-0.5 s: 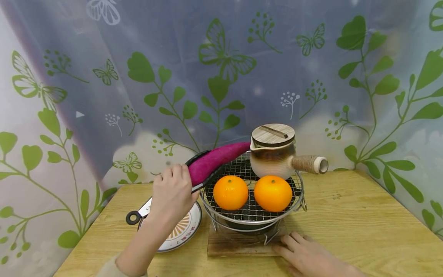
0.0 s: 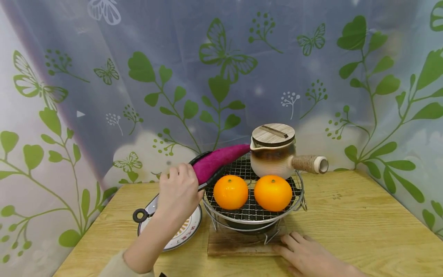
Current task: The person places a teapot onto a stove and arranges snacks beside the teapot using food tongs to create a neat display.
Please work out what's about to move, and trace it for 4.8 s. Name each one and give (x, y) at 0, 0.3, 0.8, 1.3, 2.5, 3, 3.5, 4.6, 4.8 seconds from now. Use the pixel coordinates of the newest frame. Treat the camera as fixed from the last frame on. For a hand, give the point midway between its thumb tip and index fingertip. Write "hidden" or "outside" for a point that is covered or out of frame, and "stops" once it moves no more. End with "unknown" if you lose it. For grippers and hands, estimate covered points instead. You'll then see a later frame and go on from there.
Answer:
metal food tongs with black tips: (181, 186) (183, 186) (186, 187) (189, 188) (181, 189) (174, 186) (161, 182) (123, 191) (117, 196)
left hand: (197, 177) (198, 178) (200, 179) (203, 181) (198, 174) (193, 171) (181, 167) (144, 175) (138, 179)

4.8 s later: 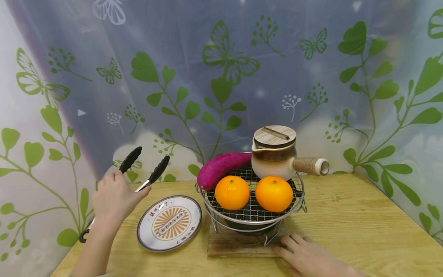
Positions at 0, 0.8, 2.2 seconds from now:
metal food tongs with black tips: (118, 195) (109, 206) (99, 232)
left hand: (139, 179) (129, 192) (118, 216)

